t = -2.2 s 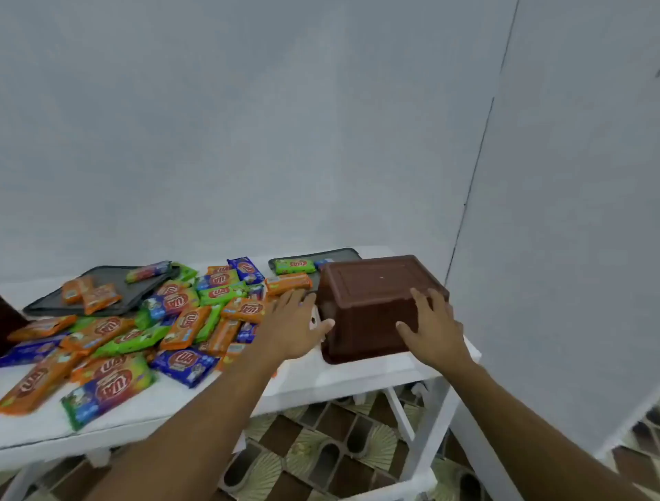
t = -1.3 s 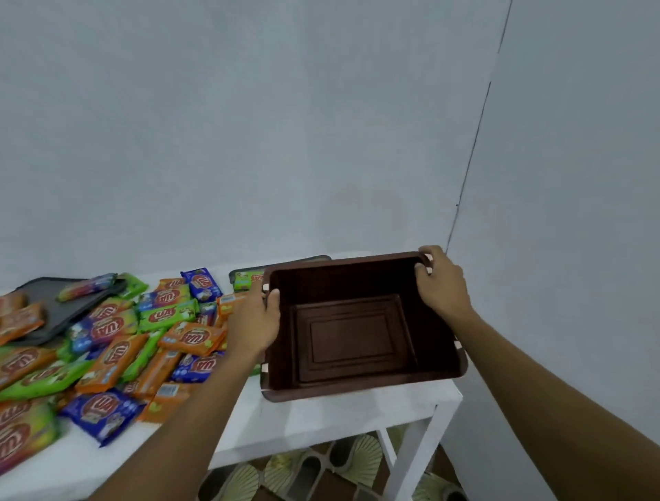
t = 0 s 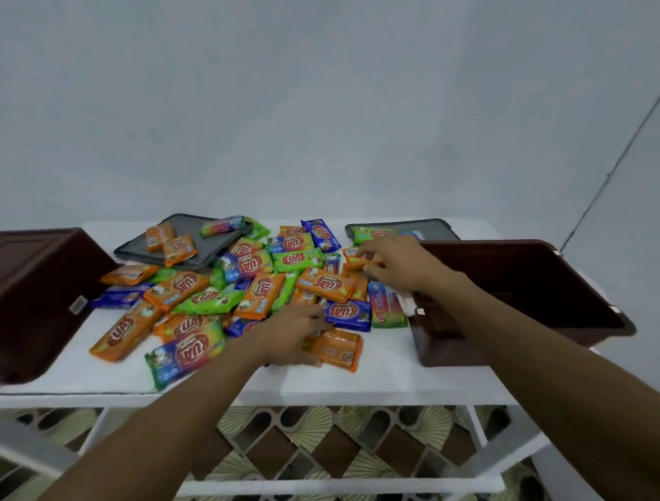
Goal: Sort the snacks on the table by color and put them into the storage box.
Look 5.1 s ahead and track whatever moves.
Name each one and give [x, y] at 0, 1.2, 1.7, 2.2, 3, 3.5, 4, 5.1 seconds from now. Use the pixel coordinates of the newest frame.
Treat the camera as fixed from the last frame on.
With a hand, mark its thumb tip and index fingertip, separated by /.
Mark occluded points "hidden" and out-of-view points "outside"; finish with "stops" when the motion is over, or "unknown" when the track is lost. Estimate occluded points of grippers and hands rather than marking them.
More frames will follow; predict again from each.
orange snack packet: [334, 349] [312, 244] [459, 276] [446, 305] [440, 298] stops
orange snack packet: [326, 284] [383, 232] [501, 286] [489, 306] [490, 299] stops
orange snack packet: [260, 294] [260, 294] [260, 294] [260, 294] [267, 291] [271, 288] [241, 266] [443, 257]
green snack packet: [286, 290] [286, 290] [286, 290] [286, 290] [286, 290] [286, 290] [274, 294] [508, 280]
left hand: [325, 360]/[334, 324] [320, 248]/[313, 233] [462, 293]/[455, 260] [447, 316]/[442, 287] [339, 270]/[335, 258] [272, 312]/[266, 272] [236, 285]/[245, 255] [460, 247]/[456, 247]
right hand: [365, 265]/[359, 256] [381, 230]/[377, 222] [501, 303]/[482, 271] [504, 312]/[488, 287] [413, 256]/[402, 252] [316, 307]/[306, 291] [265, 289]/[289, 266] [494, 269]/[483, 265]

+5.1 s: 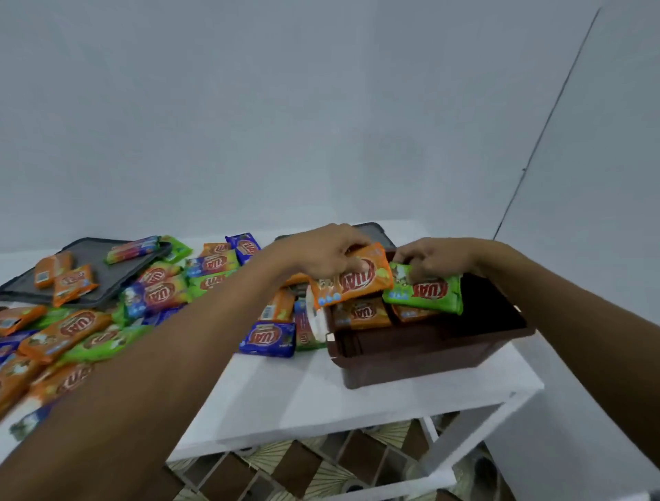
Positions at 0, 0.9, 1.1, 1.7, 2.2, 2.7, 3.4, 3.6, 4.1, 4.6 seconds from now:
orange snack packet: [361, 314] [380, 313] [378, 314] [364, 316] [364, 316] [364, 316] [364, 316] hidden hidden hidden
orange snack packet: [353, 276] [378, 350] stops
green snack packet: [425, 290] [440, 340] stops
orange snack packet: [296, 279] [296, 279] [296, 279] [303, 268] [272, 250] [281, 221] [374, 295] [369, 311] stops
green snack packet: [305, 248] [305, 248] [305, 248] [305, 248] [312, 248] [340, 209] [421, 303] stops
left hand: [370, 263]/[366, 263] [380, 330]/[379, 321] [377, 317]/[377, 312] [292, 280]/[293, 262] [258, 243]/[261, 248] [267, 212]/[271, 210] [370, 305]/[363, 281] [365, 317]/[366, 291] [366, 313]/[355, 295] [265, 269]/[269, 260]
right hand: [410, 280]/[400, 277] [424, 310]/[413, 309] [425, 306]/[408, 304] [342, 231]/[331, 235] [315, 252]/[307, 231] [340, 202]/[341, 203] [430, 314]/[416, 283] [427, 309]/[414, 282] [421, 303]/[418, 286] [349, 239]/[347, 238]

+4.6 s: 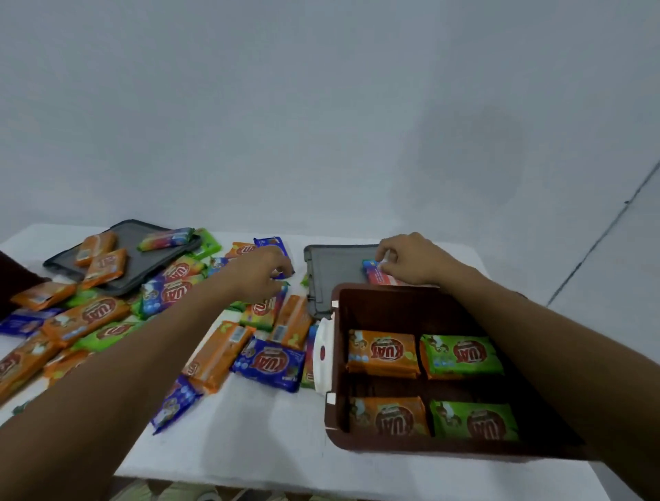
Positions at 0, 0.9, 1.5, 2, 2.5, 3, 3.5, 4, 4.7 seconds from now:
rainbow snack packet: [378, 273] [356, 246] [473, 358] [465, 406] [477, 409] stops
green snack packet: [243, 287] [253, 279] [379, 317] [396, 404] [389, 407] stops
blue snack packet: [175, 403] [175, 403] [175, 403] [175, 403] [175, 403] [175, 403] [175, 403] [156, 395] [169, 357]
blue snack packet: [269, 363] [269, 363] [269, 363] [269, 363] [269, 363] [269, 363] [254, 365] [258, 357] [250, 351]
orange snack packet: [219, 355] [219, 355] [219, 355] [219, 355] [219, 355] [219, 355] [208, 336] stops
left hand: [280, 285]/[286, 275] [251, 306]/[253, 261] [393, 288]/[385, 301] [393, 394]/[403, 386] [376, 371]/[373, 347] [263, 329]/[265, 308] [204, 327]/[210, 321] [150, 405]/[188, 371] [176, 383]/[201, 324]
right hand: [379, 266]/[377, 263] [360, 238]/[348, 241] [459, 359]/[453, 350] [489, 393]/[457, 393] [463, 364]/[444, 366] [392, 326]/[376, 318] [259, 372]/[256, 352] [262, 378]/[262, 336] [221, 371]/[242, 309]

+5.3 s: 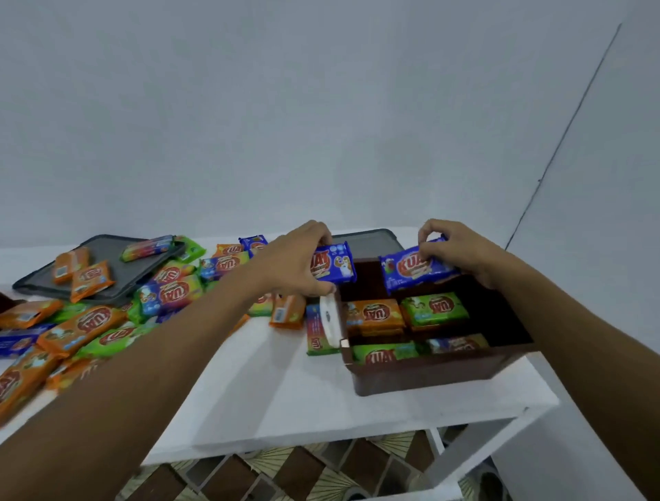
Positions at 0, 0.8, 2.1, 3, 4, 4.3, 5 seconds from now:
blue snack packet: [330, 264] [389, 309] [377, 308] stops
blue snack packet: [417, 267] [435, 303] stops
orange snack packet: [217, 325] [217, 325] [222, 330] [208, 344] [377, 280] [393, 346] [401, 350]
orange snack packet: [288, 310] [288, 310] [288, 310] [277, 329] [439, 312] [445, 343] [455, 342]
left hand: [335, 289]/[331, 245] [389, 325]/[380, 291] [217, 353]/[216, 324] [211, 369]/[199, 321] [386, 299]/[382, 262] [392, 338]/[391, 330] [394, 348]/[392, 340]
right hand: [416, 252]/[419, 245] [436, 314]/[432, 288] [255, 336]/[263, 310] [287, 322]/[290, 308] [428, 305]/[414, 295] [453, 344]/[442, 340] [447, 330]/[434, 328]

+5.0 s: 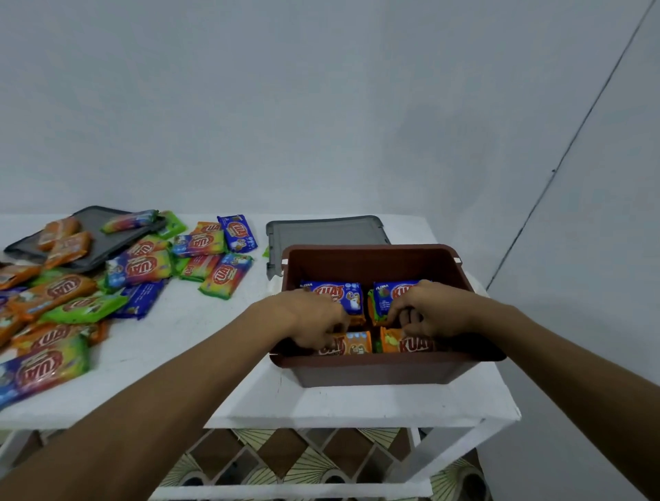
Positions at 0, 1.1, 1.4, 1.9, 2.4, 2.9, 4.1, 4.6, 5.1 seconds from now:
rainbow snack packet: [226, 275] [203, 300] [198, 303] [197, 310] [185, 287] [297, 235] [336, 295] stops
rainbow snack packet: [269, 306] [269, 306] [243, 317] [238, 328] [207, 295] [392, 267] [393, 301] [397, 291] [397, 291]
left hand: [338, 342]/[341, 333] [188, 320]/[176, 311] [185, 321]/[179, 297] [190, 332]/[181, 284] [177, 313]/[183, 265] [295, 261]/[295, 209] [308, 268]/[307, 255] [130, 309]/[122, 276] [104, 288]/[96, 262]
right hand: [400, 328]/[388, 324] [220, 336]/[247, 303] [224, 336]/[247, 307] [244, 310]/[244, 299] [201, 283]/[209, 255] [392, 247]/[397, 241] [367, 283]/[361, 268] [209, 278]/[209, 263] [168, 287]/[186, 268]

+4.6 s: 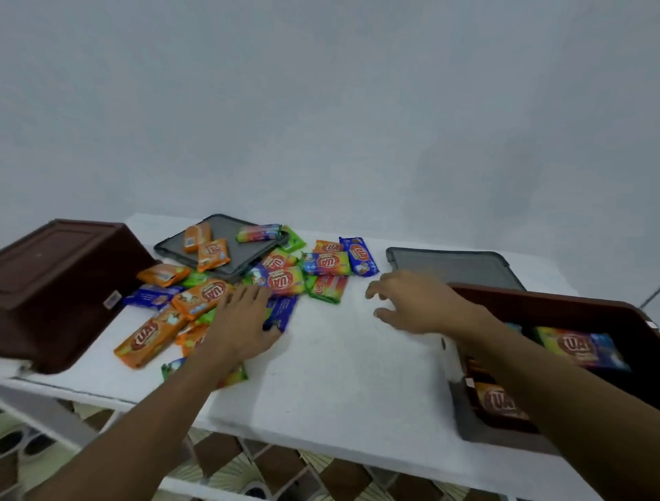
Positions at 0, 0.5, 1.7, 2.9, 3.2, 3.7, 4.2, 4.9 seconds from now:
rainbow snack packet: [278, 280] [278, 280] [310, 251] [521, 398] stops
rainbow snack packet: [326, 262] [326, 262] [384, 244] [598, 405] [603, 409] stops
blue snack packet: [280, 311] [280, 311] [280, 311] [280, 311] [280, 311] [280, 304] [280, 297] [290, 306]
rainbow snack packet: [328, 287] [328, 287] [328, 287] [328, 287] [328, 287] [328, 287] [334, 308] [351, 322]
left hand: [279, 323]/[271, 289] [258, 300]/[249, 273] [311, 250]/[308, 218] [524, 396]/[508, 380] [511, 351]/[508, 341] [314, 325]/[304, 294] [273, 306]/[272, 288] [278, 305]/[281, 274]
right hand: [371, 307]/[365, 290] [307, 305]/[319, 287] [377, 239]/[390, 223] [588, 383]/[567, 366] [577, 359]/[555, 344] [416, 297]/[408, 292] [304, 334]/[328, 312] [339, 320]/[361, 303]

